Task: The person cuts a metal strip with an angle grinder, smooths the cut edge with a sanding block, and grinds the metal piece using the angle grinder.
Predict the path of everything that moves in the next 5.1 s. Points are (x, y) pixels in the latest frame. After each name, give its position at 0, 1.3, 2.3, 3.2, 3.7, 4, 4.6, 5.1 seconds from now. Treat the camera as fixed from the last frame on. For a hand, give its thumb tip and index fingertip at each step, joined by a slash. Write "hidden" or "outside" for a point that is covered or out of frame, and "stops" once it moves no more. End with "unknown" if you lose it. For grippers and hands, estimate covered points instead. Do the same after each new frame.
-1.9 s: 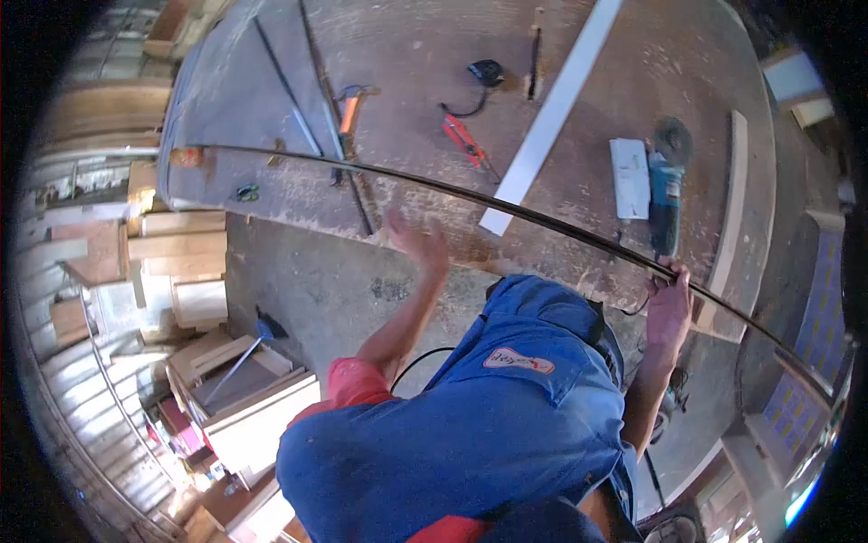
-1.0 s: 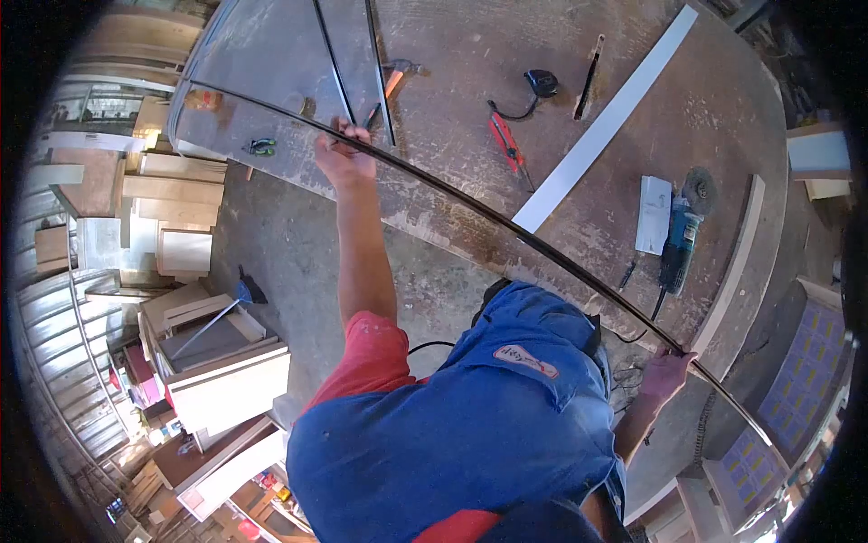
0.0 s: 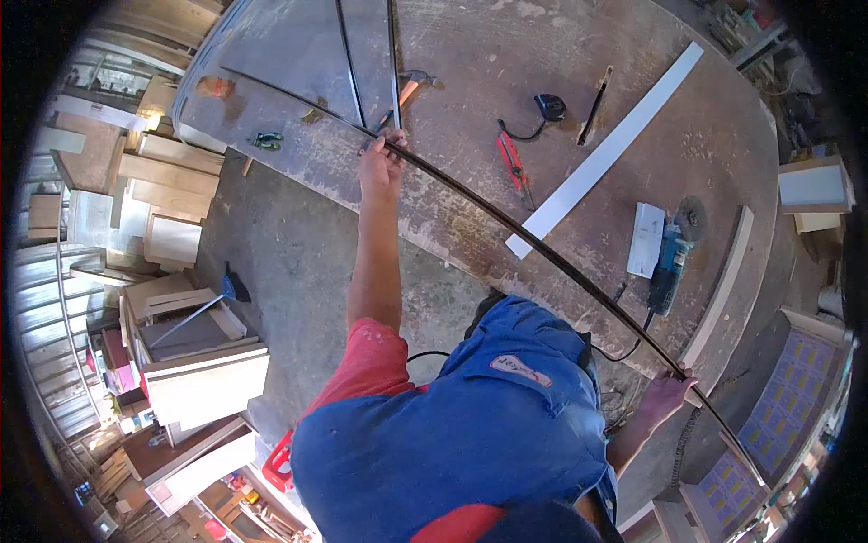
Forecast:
teal angle grinder: (673, 258) (673, 258) (673, 258) (673, 253) (670, 247) (650, 342) (591, 448) (595, 442)
long dark metal strip: (513, 227) (550, 298) (591, 300) (622, 294) (645, 305) (654, 316) (616, 301) (619, 305)
left hand: (377, 131)/(388, 125) (372, 188)/(369, 197) (586, 295)/(579, 284) (609, 281)/(601, 271) (616, 281)/(603, 269) (631, 301)/(626, 287) (613, 300)/(609, 294) (617, 301)/(621, 294)
right hand: (694, 377)/(688, 367) (646, 345)/(634, 340) (640, 338)/(634, 330) (660, 282)/(688, 279) (667, 270)/(677, 279) (645, 364)/(647, 361) (582, 450)/(579, 444) (583, 440)/(581, 439)

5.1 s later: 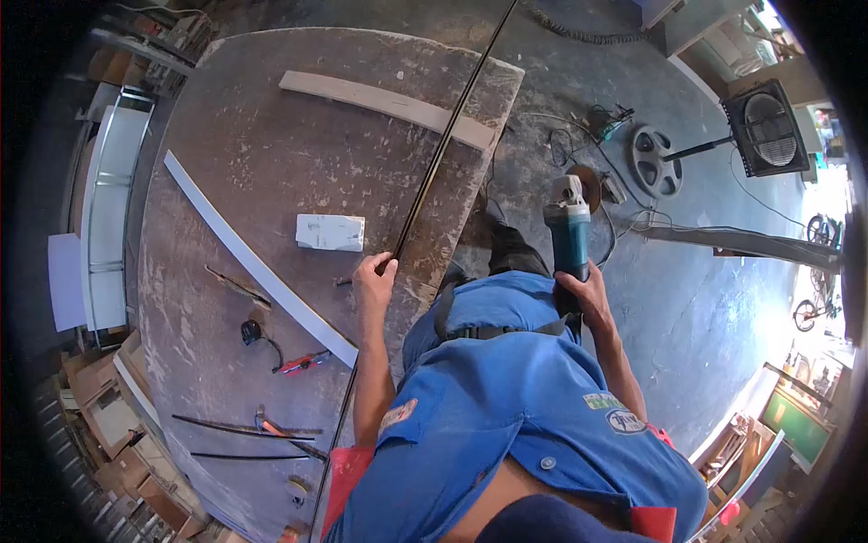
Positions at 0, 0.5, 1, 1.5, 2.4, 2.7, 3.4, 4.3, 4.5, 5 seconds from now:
teal angle grinder: (570, 238) (597, 110) (603, 87) (561, 84) (458, 154) (458, 157) (459, 167) stops
long dark metal strip: (399, 250) (413, 225) (413, 225) (413, 225) (403, 229) (407, 227) (404, 233) stops
left hand: (393, 258)/(387, 250) (572, 187)/(570, 183) (576, 150)/(581, 147) (468, 134)/(460, 132) (437, 150)/(435, 144) (444, 151)/(442, 147) (444, 148)/(436, 157) (442, 153)/(431, 162) stops
right hand: (558, 271)/(562, 262) (583, 135)/(579, 125) (609, 99)/(580, 95) (569, 103)/(571, 92) (501, 169)/(494, 142) stops

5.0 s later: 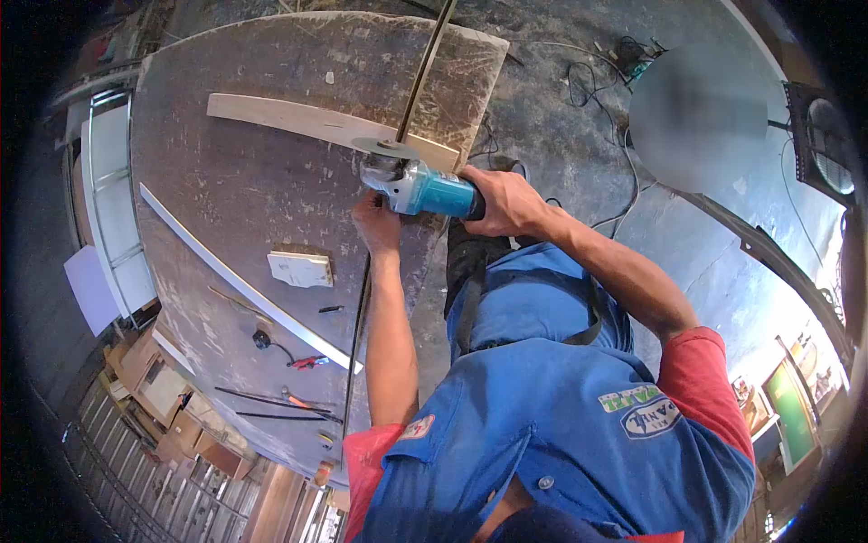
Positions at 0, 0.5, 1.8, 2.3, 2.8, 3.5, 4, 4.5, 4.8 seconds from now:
long dark metal strip: (366, 278) (367, 281) (368, 282) (370, 280) (369, 280) (370, 279) (370, 279) (370, 279) (365, 300)

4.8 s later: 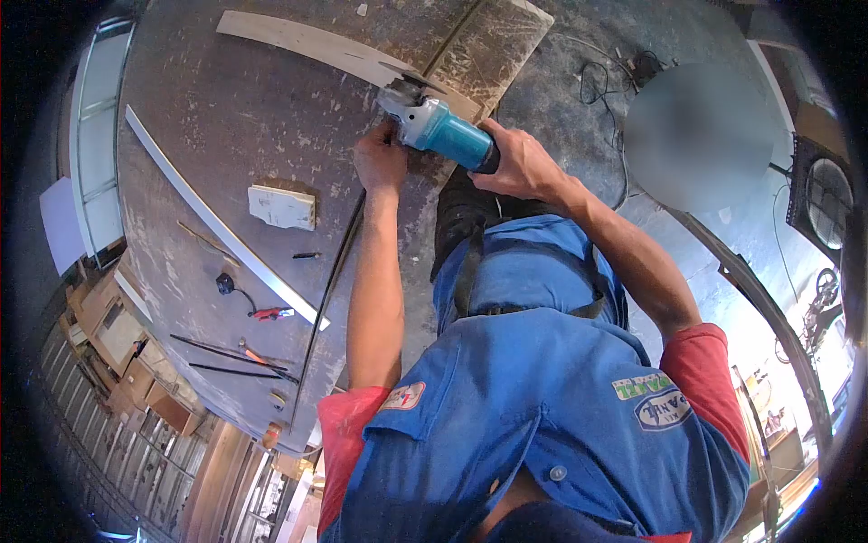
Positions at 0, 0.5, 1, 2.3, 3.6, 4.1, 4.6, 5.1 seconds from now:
teal angle grinder: (441, 130) (534, 128) (670, 180) (716, 45) (675, 40) (760, 37) (748, 154) (675, 149)
long dark metal strip: (345, 251) (279, 269) (278, 115) stops
shorter dark metal strip: (458, 30) (458, 30) (458, 30) (458, 30) outside hidden outside outside
left hand: (395, 127)/(394, 116) (303, 131)/(297, 128) (612, 264)/(623, 227) (678, 47)/(670, 42) outside unknown
right hand: (478, 170)/(479, 130) (533, 185)/(543, 143) (641, 215)/(632, 186) (709, 30)/(707, 35) (667, 36)/(659, 38) (752, 29)/(741, 25) (746, 143)/(731, 134) (683, 136)/(661, 132)

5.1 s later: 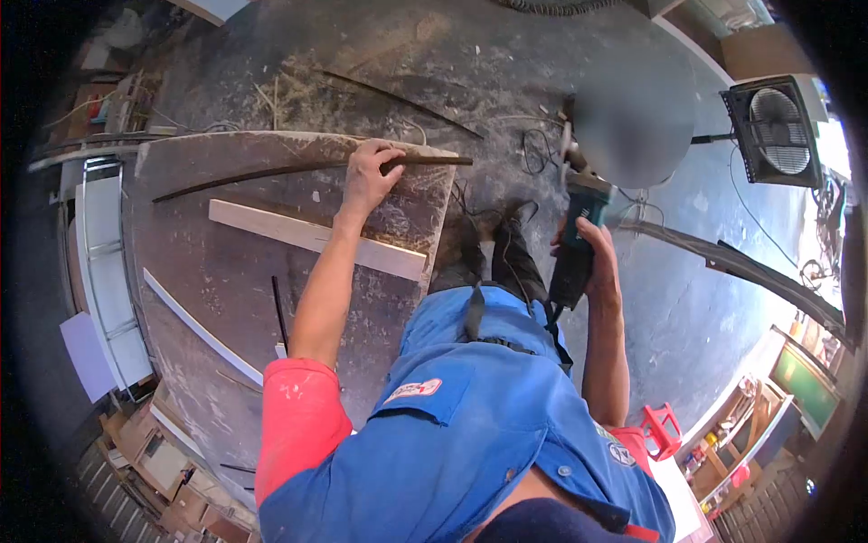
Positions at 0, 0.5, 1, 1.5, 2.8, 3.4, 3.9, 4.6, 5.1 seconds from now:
teal angle grinder: (582, 228) (520, 213) (512, 215) (508, 217) (541, 231) (523, 230) (507, 232) (503, 232) (499, 230)
left hand: (400, 164)/(399, 150) (402, 152)/(406, 143) (403, 152)/(406, 143) (404, 153)/(406, 145) (410, 163)/(405, 156) (406, 166)/(410, 156) (418, 161)/(419, 152) stops
right hand: (582, 216)/(567, 216) (528, 197)/(506, 215) (518, 201)/(496, 217) (514, 204)/(492, 217) (548, 220)/(525, 229) (530, 221)/(508, 235) (513, 224)/(492, 235) (507, 224)/(488, 233) (504, 223)/(485, 230)

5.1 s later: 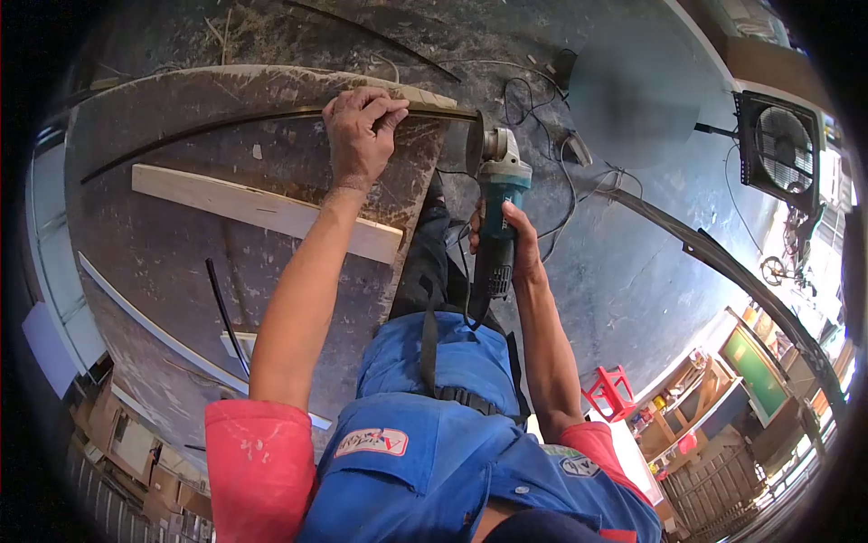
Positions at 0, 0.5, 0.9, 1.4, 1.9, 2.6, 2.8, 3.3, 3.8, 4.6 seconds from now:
shorter dark metal strip: (278, 114) (289, 112) (284, 111) (270, 117) (271, 116) (281, 111) (282, 110) (286, 109) (303, 105) (307, 107)

